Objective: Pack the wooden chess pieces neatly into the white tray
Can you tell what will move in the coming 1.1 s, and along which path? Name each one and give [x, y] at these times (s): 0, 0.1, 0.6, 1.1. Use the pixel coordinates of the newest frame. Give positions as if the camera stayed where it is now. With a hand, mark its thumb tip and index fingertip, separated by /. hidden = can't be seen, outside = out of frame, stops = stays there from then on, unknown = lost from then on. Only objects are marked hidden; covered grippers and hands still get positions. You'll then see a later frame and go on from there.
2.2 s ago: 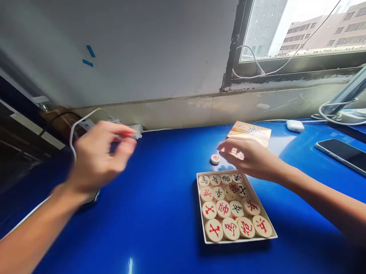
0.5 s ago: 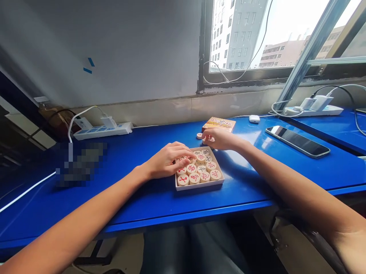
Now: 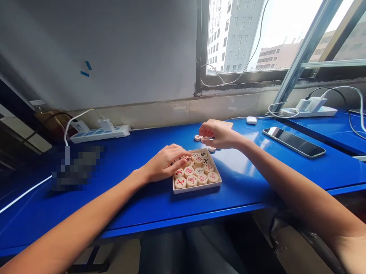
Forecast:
right hand: [205, 143]/[201, 140] [202, 155]/[196, 150] [209, 133]/[207, 130] [205, 142]/[200, 133]

